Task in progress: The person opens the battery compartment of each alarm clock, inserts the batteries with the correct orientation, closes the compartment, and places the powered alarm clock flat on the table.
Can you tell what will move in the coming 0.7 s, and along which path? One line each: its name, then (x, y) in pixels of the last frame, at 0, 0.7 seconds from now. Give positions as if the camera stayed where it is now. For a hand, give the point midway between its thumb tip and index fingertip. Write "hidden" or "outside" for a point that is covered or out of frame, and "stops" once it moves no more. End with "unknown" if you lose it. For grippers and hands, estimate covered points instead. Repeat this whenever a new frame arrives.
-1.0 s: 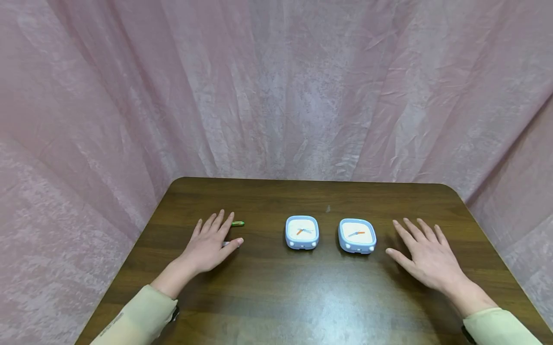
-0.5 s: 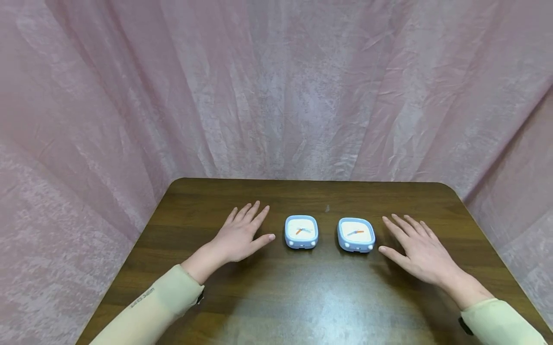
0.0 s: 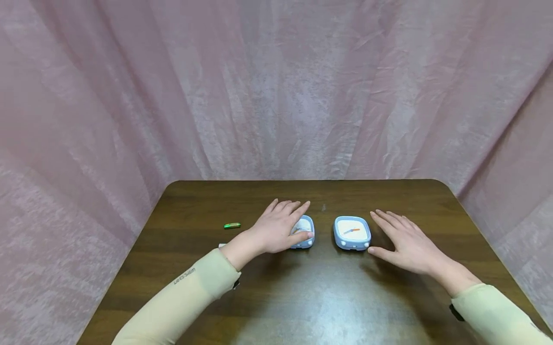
left hand: (308, 217) (341, 220)

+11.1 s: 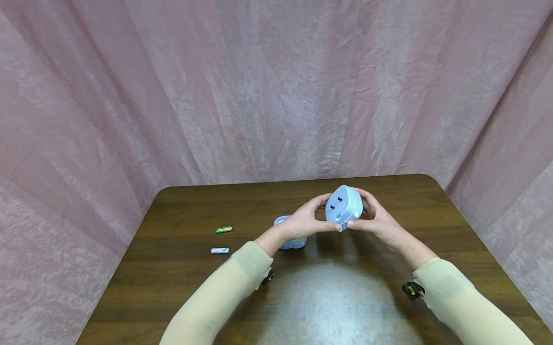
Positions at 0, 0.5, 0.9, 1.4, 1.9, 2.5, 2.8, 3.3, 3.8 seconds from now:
light blue alarm clock: (344, 206) (342, 206) (340, 206) (337, 207) (335, 211) (336, 214) (338, 215) (341, 216) (346, 220)
light blue battery cover: (338, 213) (337, 213) (337, 211) (336, 213) (337, 218) (338, 221) (339, 221) (342, 222) (348, 225)
left hand: (334, 209) (334, 210) (331, 208) (327, 209) (327, 212) (328, 214) (328, 213) (331, 215) (337, 220)
right hand: (346, 206) (346, 205) (347, 205) (349, 201) (341, 207) (339, 212) (339, 214) (342, 215) (346, 219)

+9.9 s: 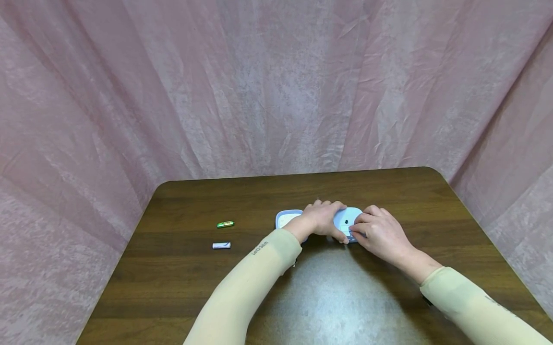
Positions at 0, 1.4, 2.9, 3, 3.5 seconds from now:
light blue battery cover: (348, 231) (348, 231) (349, 227) (350, 226) (375, 209)
right hand: (349, 231) (349, 231) (352, 225) (353, 224) (376, 210)

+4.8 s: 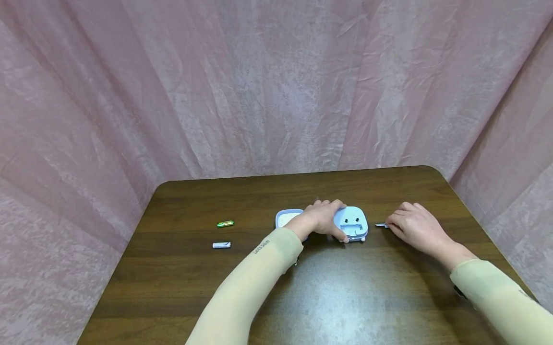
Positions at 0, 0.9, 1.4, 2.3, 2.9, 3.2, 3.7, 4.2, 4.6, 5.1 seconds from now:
right hand: (385, 224) (384, 229) (366, 218) (352, 221) stops

